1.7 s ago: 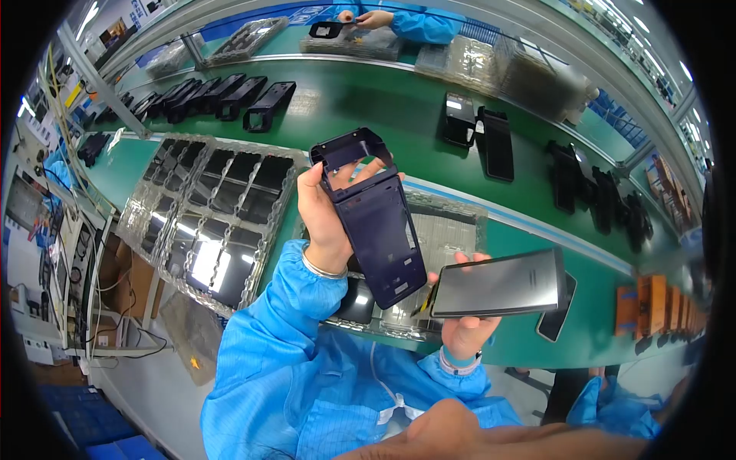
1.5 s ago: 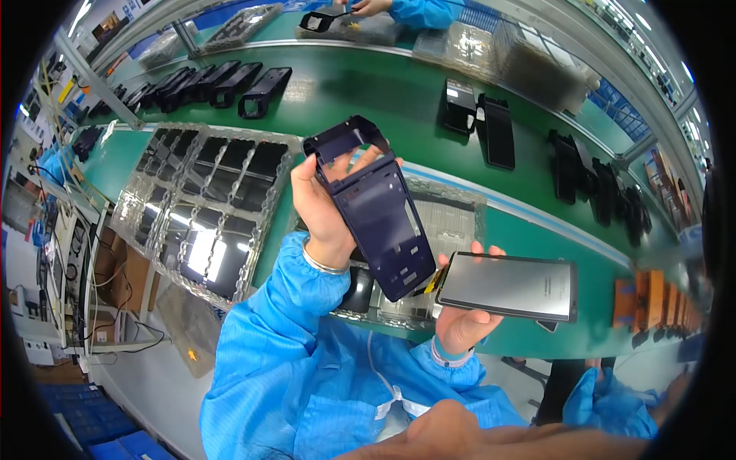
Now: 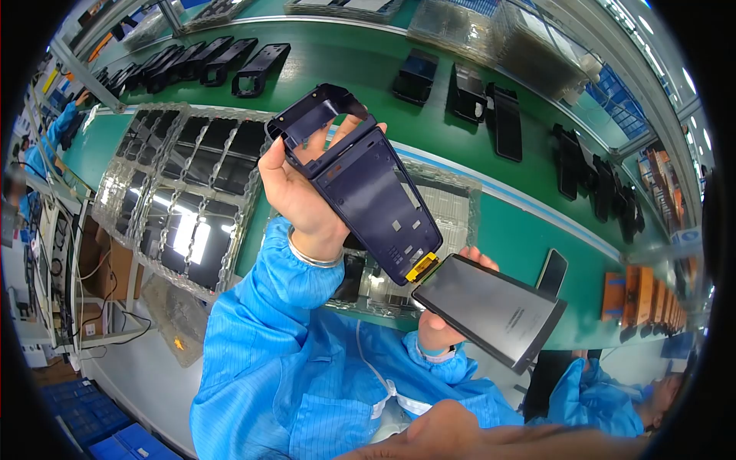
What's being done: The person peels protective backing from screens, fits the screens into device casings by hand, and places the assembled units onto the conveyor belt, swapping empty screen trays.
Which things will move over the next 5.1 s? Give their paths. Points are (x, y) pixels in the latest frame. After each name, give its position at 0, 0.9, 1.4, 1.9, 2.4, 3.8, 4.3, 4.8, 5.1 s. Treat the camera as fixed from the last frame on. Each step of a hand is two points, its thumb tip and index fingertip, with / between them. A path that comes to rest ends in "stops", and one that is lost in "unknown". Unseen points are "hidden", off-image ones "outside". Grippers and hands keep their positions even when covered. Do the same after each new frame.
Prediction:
dark device casing: (357, 187) (374, 187) (386, 184) (381, 191) (463, 204) (416, 80) stops
display screen with ribbon cable: (489, 310) (399, 229) (408, 220) (410, 226) hidden (414, 92) stops
display screen with ribbon cable: (350, 283) (350, 283) (350, 283) (350, 283) (350, 283) (316, 280) (390, 258) (406, 288) (451, 250)
left hand: (272, 137)/(332, 98) (308, 180)/(367, 111) (370, 182)/(369, 140) (413, 204)/(371, 145) (448, 268)/(449, 222) (385, 92)/(377, 94) (362, 212)/(368, 201) (384, 206)/(379, 205) (349, 171)/(340, 169)
right hand: (430, 326)/(494, 263) (390, 278)/(413, 237) (389, 274)/(411, 234) (391, 273)/(417, 220) (497, 259)/(438, 218) (320, 292)/(320, 258) (398, 264)/(380, 255) (416, 262)/(374, 275) (477, 243)/(425, 226)

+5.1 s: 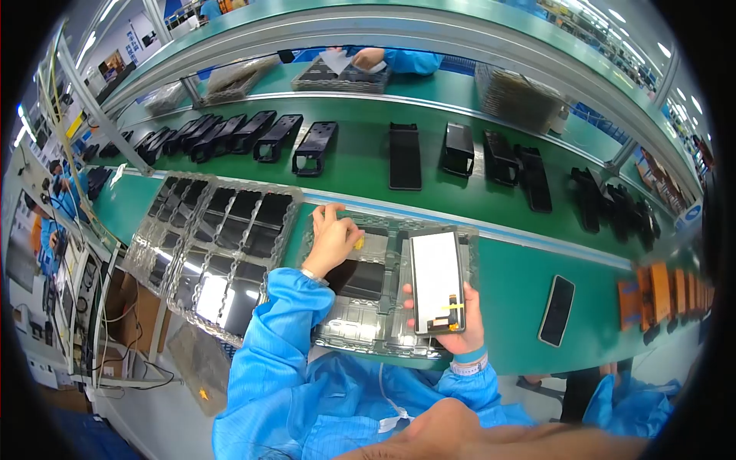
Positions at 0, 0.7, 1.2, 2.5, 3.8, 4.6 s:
dark device casing: (314, 147) (314, 147) (314, 147) (354, 204) (372, 229) (370, 228)
display screen with ribbon cable: (437, 282) (444, 264) (490, 258) (496, 262) (486, 267) (433, 273)
left hand: (359, 234)/(352, 232) (435, 306)/(439, 298) (406, 273)/(409, 266) (309, 153)/(338, 147) (316, 174)/(361, 156) (314, 198)/(360, 157)
right hand: (469, 278)/(423, 270) (454, 277)/(434, 291) (489, 273)/(469, 255) (463, 304)/(490, 254) (442, 300)/(488, 261) (402, 311)/(432, 273)

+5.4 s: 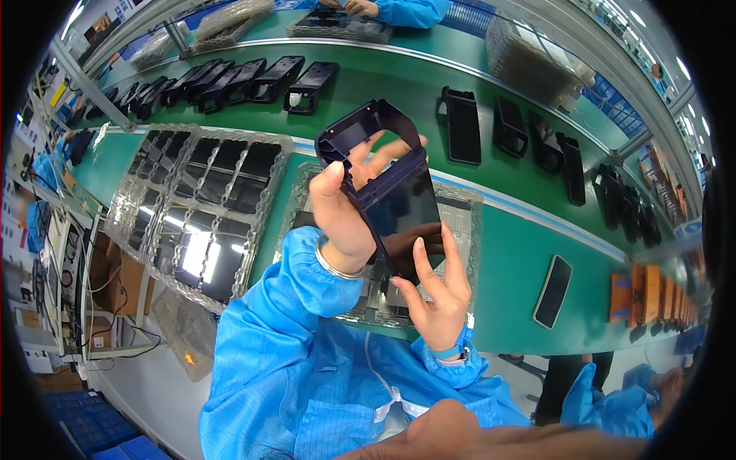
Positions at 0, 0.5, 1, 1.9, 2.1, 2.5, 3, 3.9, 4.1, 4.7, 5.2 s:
dark device casing: (383, 184) (410, 183) (485, 206) (474, 168) (447, 131) (446, 107) stops
display screen with ribbon cable: (406, 225) (429, 220) (447, 202) (468, 182) (445, 139) (446, 116) stops
display screen with ribbon cable: (302, 221) (302, 221) (302, 221) (302, 221) (302, 221) (339, 234) (371, 230) (426, 253) (457, 241) (482, 239) (487, 230)
left hand: (332, 156)/(386, 113) (425, 205)/(392, 163) (450, 260)/(438, 190) (414, 210)/(416, 206) (410, 159)/(407, 159) (398, 115)/(401, 121) (357, 195)/(364, 191) (355, 187)/(348, 184) (345, 200)/(335, 187) (434, 275)/(438, 267) (436, 282)/(440, 261)
right hand: (399, 282)/(413, 242) (404, 275)/(425, 238) (500, 261)/(445, 217) (440, 230)/(434, 221) (391, 247)/(397, 224) (341, 255)/(337, 215) (379, 260)/(376, 242) (449, 240)/(402, 234) (471, 240)/(419, 231) (460, 254)/(423, 239) (458, 259)/(423, 243)

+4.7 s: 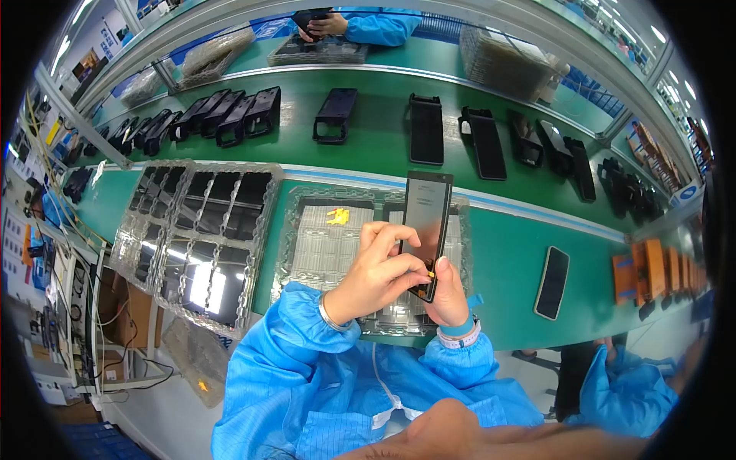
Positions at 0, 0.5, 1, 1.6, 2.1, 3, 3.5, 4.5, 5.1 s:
dark device casing: (335, 115) (335, 115) (335, 115) (335, 115) (335, 115) (335, 115) (335, 115) (353, 197) (349, 193)
display screen with ribbon cable: (425, 232) (423, 227) (459, 221) (489, 224) (505, 224) (515, 226) (520, 270) (489, 246) (476, 265)
left hand: (420, 279)/(422, 270) (423, 285)/(423, 265) (406, 280)/(414, 267) (413, 282)/(415, 262) (339, 218)/(316, 207) (347, 219)/(328, 209) (385, 135)/(343, 121) (289, 129)/(343, 107) (278, 143)/(332, 107)
right hand: (442, 255)/(407, 247) (439, 260)/(407, 251) (472, 245)/(437, 227) (493, 254)/(468, 218) (508, 251)/(484, 218) (521, 257)/(493, 223) (465, 298)/(503, 238) (436, 270)/(473, 226) (413, 291)/(458, 244)

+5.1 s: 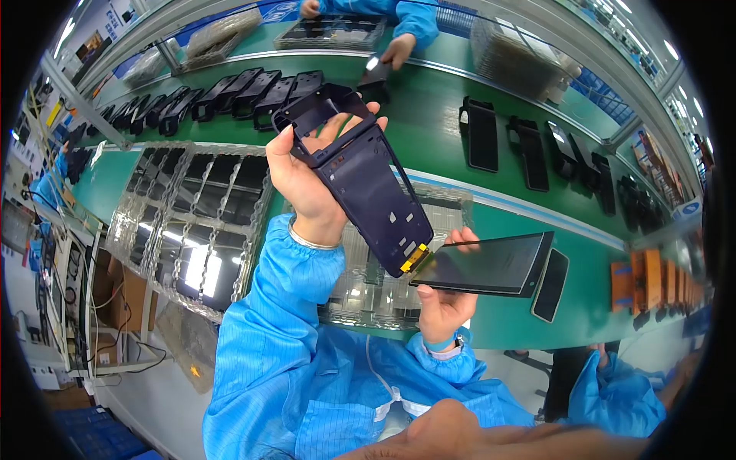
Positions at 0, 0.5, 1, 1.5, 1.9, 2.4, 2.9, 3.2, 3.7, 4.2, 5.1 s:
dark device casing: (358, 182) (366, 180) (371, 184) (387, 186) (392, 194) (452, 201) (437, 171) (415, 119) (422, 117) stops
display screen with ribbon cable: (484, 264) (396, 216) (397, 223) (407, 219) (412, 229) (424, 205) (433, 186) (414, 126) (421, 126) stops
clear plastic tray: (379, 276) (379, 276) (379, 276) (379, 276) (379, 276) (379, 276) (379, 276) (385, 256) (371, 236) (121, 345) (192, 336)
white foam liner sheets: hidden hidden hidden hidden hidden hidden hidden hidden (373, 255) (356, 252) (442, 255)
left hand: (282, 125)/(341, 91) (313, 143)/(375, 101) (322, 149)/(382, 104) (420, 198)/(377, 145) (418, 199)/(387, 152) (434, 263)/(429, 229) (403, 225)/(413, 221) (396, 144)/(398, 149) (266, 183)/(233, 148) (158, 410)/(160, 406) (212, 364)/(223, 372)
right hand: (414, 287)/(463, 240) (391, 274)/(415, 229) (390, 275)/(413, 231) (393, 276)/(418, 235) (394, 272)/(428, 220) (487, 249)/(438, 219) (436, 236)/(439, 214) (469, 259)/(485, 255) (489, 250)/(493, 246) (350, 215)/(355, 197) (465, 228)/(462, 215)

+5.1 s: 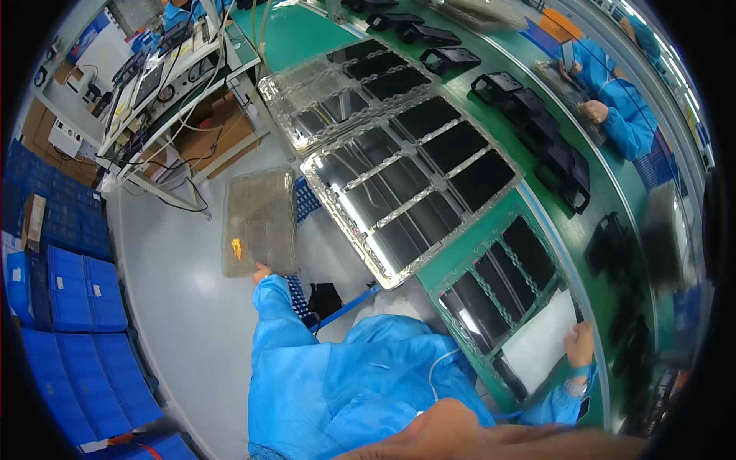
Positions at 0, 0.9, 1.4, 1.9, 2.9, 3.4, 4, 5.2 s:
dark device casing: (568, 181) (568, 181) (568, 181) (568, 181) (568, 181) (568, 181) (568, 181) (579, 263)
display screen with ribbon cable: (528, 251) (528, 251) (522, 242) (544, 272) (582, 335) (593, 340) (600, 363) (612, 364)
clear plastic tray: (260, 222) (271, 233) stops
white foam liner sheets: (541, 343) (474, 332) (325, 258) hidden hidden hidden hidden hidden
left hand: (259, 261)/(262, 275) (352, 308)/(354, 288) (321, 260)/(308, 260) (520, 303)/(535, 292) (544, 259)/(546, 247) (558, 355)/(563, 348) (530, 252)/(521, 235) (600, 202)/(614, 225)
right hand: (571, 339)/(577, 330) (467, 349)/(465, 333) (529, 267)/(541, 245) (553, 301)/(553, 280) (591, 350)/(583, 326) (603, 359)/(598, 331) (605, 382)/(610, 352) (600, 371)/(617, 355)

